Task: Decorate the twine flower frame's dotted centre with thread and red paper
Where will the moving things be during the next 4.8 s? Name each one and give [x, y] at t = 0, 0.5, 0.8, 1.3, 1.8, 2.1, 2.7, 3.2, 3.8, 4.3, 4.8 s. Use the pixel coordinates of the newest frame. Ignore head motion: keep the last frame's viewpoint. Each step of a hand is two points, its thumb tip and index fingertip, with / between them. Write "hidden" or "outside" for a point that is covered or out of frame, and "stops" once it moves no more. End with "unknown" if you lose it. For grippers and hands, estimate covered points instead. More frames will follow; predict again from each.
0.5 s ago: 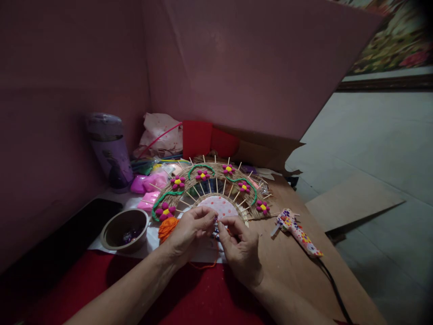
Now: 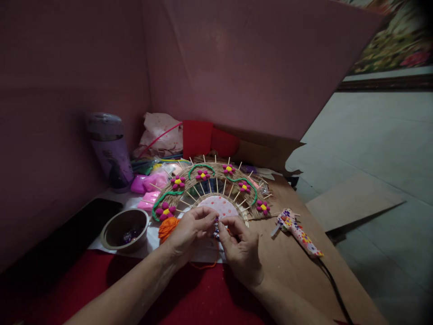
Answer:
orange yarn strand: [214, 264] [215, 262] [215, 261] [215, 255] [214, 255] [213, 257] [219, 256] [221, 259] stops
left hand: [219, 214]/[215, 221] [218, 213]/[215, 220] [217, 211]/[212, 217] [215, 209]/[215, 210] [219, 209]/[211, 221] [213, 205]/[204, 220] [219, 213]/[214, 224] [220, 213]/[211, 225] [220, 213]/[211, 226] [217, 212]/[211, 225] unknown
right hand: [219, 227]/[218, 227] [221, 227]/[218, 224] [216, 230]/[219, 222] [226, 222]/[223, 221] [219, 224]/[217, 225] [217, 227]/[215, 226] [225, 215]/[214, 211] [218, 224]/[220, 226] [220, 224]/[220, 229] [219, 224]/[219, 230] [223, 222]/[221, 227]

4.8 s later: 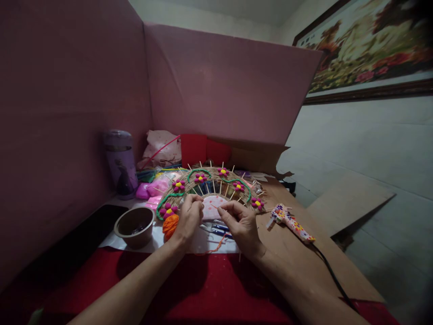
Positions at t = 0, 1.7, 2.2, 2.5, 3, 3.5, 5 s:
orange yarn strand: [222, 240] hidden [217, 232] [223, 237] [230, 219] stops

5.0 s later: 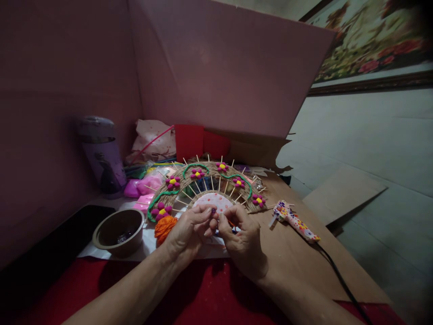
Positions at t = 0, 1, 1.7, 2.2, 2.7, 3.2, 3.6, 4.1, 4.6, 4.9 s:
orange yarn strand: [230, 224] [230, 223] [230, 223] [231, 222] [231, 223] [231, 224] [230, 224] [225, 248] stops
left hand: [216, 212]/[214, 209] [217, 211]/[215, 209] [218, 212]/[216, 211] [219, 212]/[216, 211] [219, 212]/[215, 210] [218, 212]/[216, 211] [217, 211]/[214, 212] [219, 208]/[217, 206] [216, 203]/[211, 210] [211, 200]/[209, 204]
right hand: [221, 216]/[223, 225] [221, 216]/[221, 224] [221, 216]/[221, 224] [221, 216]/[222, 224] [222, 216]/[222, 224] [221, 216]/[222, 225] [222, 216]/[223, 224] [221, 213]/[221, 217] stops

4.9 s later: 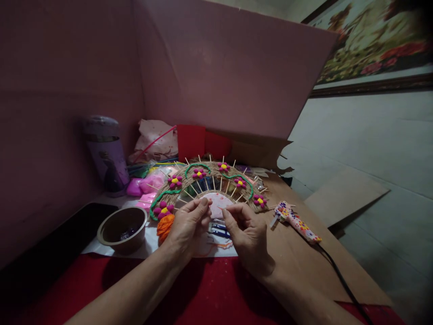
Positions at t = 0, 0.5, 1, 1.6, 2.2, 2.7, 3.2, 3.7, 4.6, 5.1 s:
orange yarn strand: [227, 246] [213, 274] [217, 256] [219, 242] [230, 222] [230, 222] [229, 222] [229, 223] [229, 223] [220, 242]
left hand: [213, 199]/[211, 203] [213, 207]/[213, 204] [215, 207]/[215, 204] [215, 207]/[214, 205] [215, 209]/[215, 206] stops
right hand: [223, 214]/[223, 216] [261, 309]/[237, 321] unknown

